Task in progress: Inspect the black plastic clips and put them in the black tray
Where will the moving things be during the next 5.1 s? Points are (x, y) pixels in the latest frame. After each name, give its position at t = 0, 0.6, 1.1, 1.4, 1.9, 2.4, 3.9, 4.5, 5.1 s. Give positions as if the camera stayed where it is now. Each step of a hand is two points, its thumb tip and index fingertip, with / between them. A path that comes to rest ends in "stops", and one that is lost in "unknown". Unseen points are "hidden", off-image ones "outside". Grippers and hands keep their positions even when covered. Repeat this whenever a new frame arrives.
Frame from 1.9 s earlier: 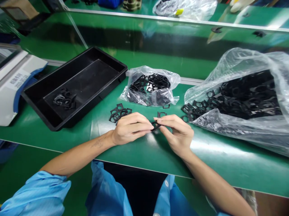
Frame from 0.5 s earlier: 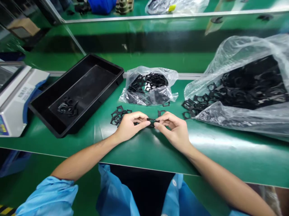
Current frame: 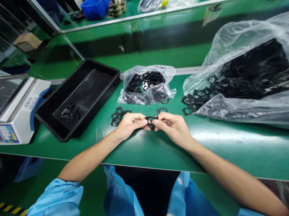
left hand: (149, 121)/(148, 123) (150, 122)/(148, 120) (150, 125)/(148, 126) (149, 126)/(149, 123) (148, 126)/(148, 124) (149, 123)/(148, 122) (151, 126)/(150, 123) (152, 119)/(152, 114) (151, 122)/(154, 116)
right hand: (152, 121)/(156, 126) (151, 120)/(154, 129) (150, 125)/(152, 126) (150, 124)/(151, 124) (149, 125)/(151, 127) (149, 123)/(152, 125) (151, 119)/(154, 124) (153, 116)/(155, 121) (151, 118)/(155, 114)

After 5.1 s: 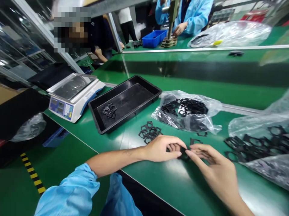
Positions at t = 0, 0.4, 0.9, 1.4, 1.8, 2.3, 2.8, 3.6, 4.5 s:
left hand: (181, 153)/(185, 148) (185, 155)/(176, 150) (186, 152)/(177, 152) (185, 153)/(174, 153) (184, 153)/(177, 151) (184, 153)/(180, 154) (181, 158)/(178, 158) (184, 153)/(179, 152) (184, 152)/(178, 146)
right hand: (185, 151)/(187, 147) (185, 152)/(182, 155) (186, 152)/(185, 160) (190, 156)/(186, 159) (189, 154)/(186, 161) (190, 155)/(185, 161) (184, 154)/(182, 163) (187, 154)/(184, 160) (187, 153)/(188, 151)

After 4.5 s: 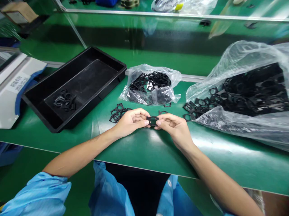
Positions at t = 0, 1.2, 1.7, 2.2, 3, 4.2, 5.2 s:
black plastic clip: (153, 121) (151, 124) (151, 123) (150, 122) (63, 94) hidden hidden
black plastic clip: hidden hidden hidden hidden hidden (157, 116) (149, 110)
left hand: (153, 121)/(149, 118) (151, 123)/(148, 120) (149, 124)/(149, 121) (152, 122)/(150, 120) (59, 90)/(63, 88) (152, 114)/(159, 113) (148, 108)/(150, 108)
right hand: (155, 121)/(157, 120) (155, 123)/(156, 123) (152, 127)/(151, 121) (156, 124)/(154, 124) (155, 118)/(153, 120) unknown

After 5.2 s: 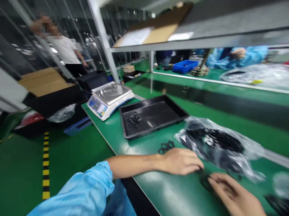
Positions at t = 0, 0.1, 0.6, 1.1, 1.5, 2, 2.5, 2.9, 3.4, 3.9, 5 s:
black plastic clip: (200, 170) (205, 175) (205, 185) (202, 185) (203, 185) (204, 185) (206, 180) (206, 181) (207, 183) (209, 187) (206, 183)
left hand: (199, 167)/(201, 167) (204, 166)/(207, 167) (201, 178)/(203, 179) (200, 177)/(202, 179) (199, 177)/(200, 180) (199, 180)/(203, 184) (199, 174)/(198, 175) (202, 175)/(200, 172) (204, 178)/(200, 178) (199, 178)/(206, 182) (206, 182)/(198, 178)
right hand: (204, 175)/(208, 179) (210, 180)/(213, 182) (210, 184)/(213, 189) (206, 187)/(210, 189) (205, 187)/(208, 188) (203, 185)/(207, 189) (208, 184)/(213, 191) (208, 186)/(212, 193) (209, 184)/(214, 192) (213, 182)/(212, 192) (211, 186)/(210, 188)

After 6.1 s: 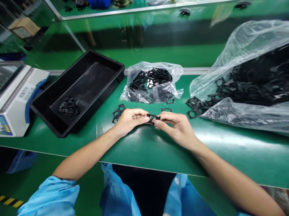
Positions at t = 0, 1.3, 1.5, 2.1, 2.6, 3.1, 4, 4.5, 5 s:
left hand: (152, 118)/(149, 118) (152, 118)/(149, 117) (154, 119)/(149, 116) (152, 118)/(149, 115) (153, 119)/(149, 120) (153, 119)/(149, 123) (151, 126)/(151, 124) (154, 124)/(150, 123) (151, 123)/(151, 123)
right hand: (153, 120)/(155, 127) (155, 117)/(159, 125) (155, 117)/(160, 125) (151, 122)/(153, 123) (153, 117)/(154, 121) (154, 119)/(155, 122) (153, 122)/(155, 128) (151, 120)/(155, 129) (153, 122)/(154, 126)

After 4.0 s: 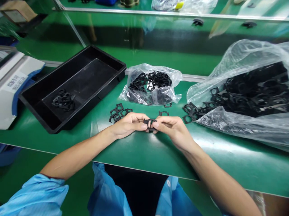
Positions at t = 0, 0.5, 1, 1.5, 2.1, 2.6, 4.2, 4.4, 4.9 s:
black plastic clip: hidden hidden hidden hidden hidden hidden (193, 108) (194, 105) (154, 122)
left hand: (149, 128)/(149, 125) (151, 126)/(148, 124) (149, 125)/(148, 125) (149, 124)/(149, 119) (149, 118)/(147, 117) (147, 119)/(147, 119) (82, 92)/(82, 86) (133, 121)/(134, 116) (136, 123)/(139, 113)
right hand: (151, 124)/(153, 130) (149, 122)/(152, 130) (151, 124)/(151, 128) (154, 122)/(154, 121) (152, 121)/(154, 120) (151, 126)/(149, 120) (192, 110)/(189, 103) (192, 107)/(188, 99) (157, 125)/(147, 118)

